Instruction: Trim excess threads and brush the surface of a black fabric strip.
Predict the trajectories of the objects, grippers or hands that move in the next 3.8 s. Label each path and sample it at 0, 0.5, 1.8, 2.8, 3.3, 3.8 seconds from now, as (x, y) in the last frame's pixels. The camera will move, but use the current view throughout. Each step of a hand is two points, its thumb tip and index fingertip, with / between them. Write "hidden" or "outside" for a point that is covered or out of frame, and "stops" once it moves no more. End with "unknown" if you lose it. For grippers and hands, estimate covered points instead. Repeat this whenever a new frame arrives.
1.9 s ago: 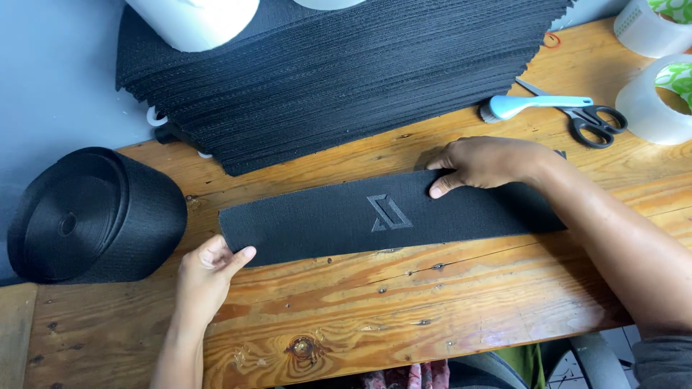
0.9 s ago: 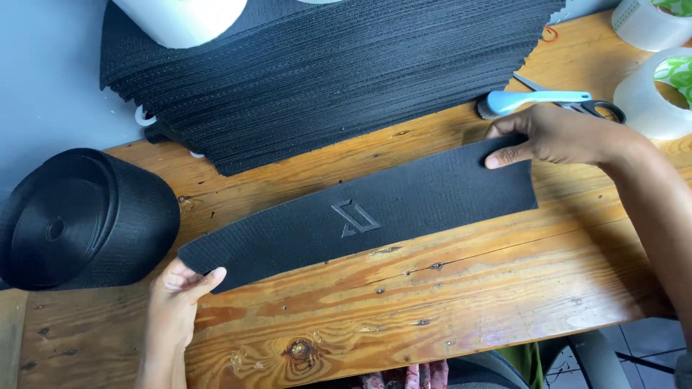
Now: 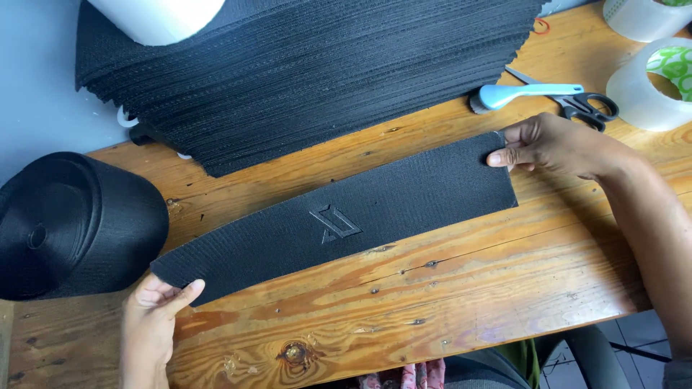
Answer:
black fabric strip with logo: (337, 223) (336, 222) (332, 223) (309, 236) (304, 237) (289, 246)
left hand: (202, 283)/(195, 258) (202, 284)/(196, 259) (200, 287)/(194, 261) (171, 301)/(146, 280) (386, 211)/(380, 159) (408, 177)/(384, 184)
right hand: (490, 163)/(520, 166) (486, 163)/(479, 155) (484, 159)/(488, 147) (448, 175)/(455, 174) (437, 180)/(440, 176) (419, 185)/(421, 179)

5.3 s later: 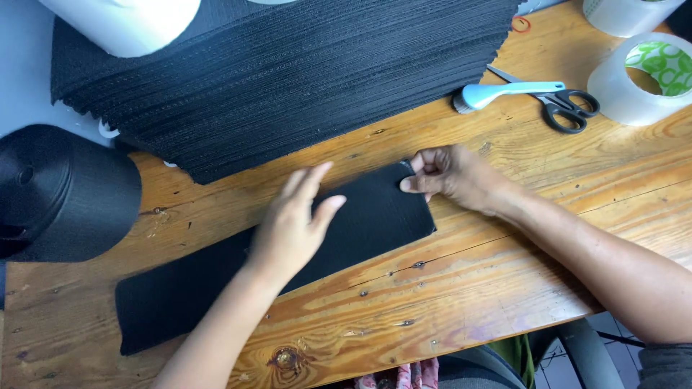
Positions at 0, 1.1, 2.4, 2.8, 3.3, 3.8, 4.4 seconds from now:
black fabric strip with logo: (277, 257) (256, 268) stops
light blue brush: (503, 91) (503, 91) (503, 91) (503, 91) (503, 91) (561, 55) (555, 61)
left hand: (335, 192)/(328, 158) (378, 188)/(359, 192) stops
right hand: (404, 190)/(409, 183) (393, 206)/(404, 209) (390, 193)/(395, 200) (391, 184)/(398, 197) (515, 91)/(515, 61) (580, 76)/(584, 62) (430, 157)/(439, 176)

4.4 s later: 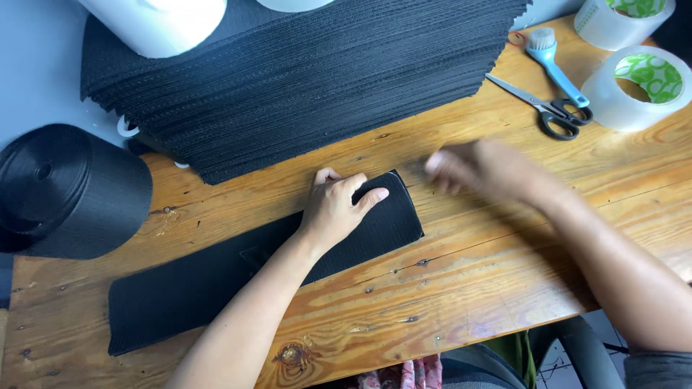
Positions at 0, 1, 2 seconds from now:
left hand: (385, 193)/(363, 191) (377, 186)/(356, 190) (372, 200)/(355, 192)
right hand: (434, 158)/(443, 177) (402, 212)/(417, 225) (417, 189)/(426, 200)

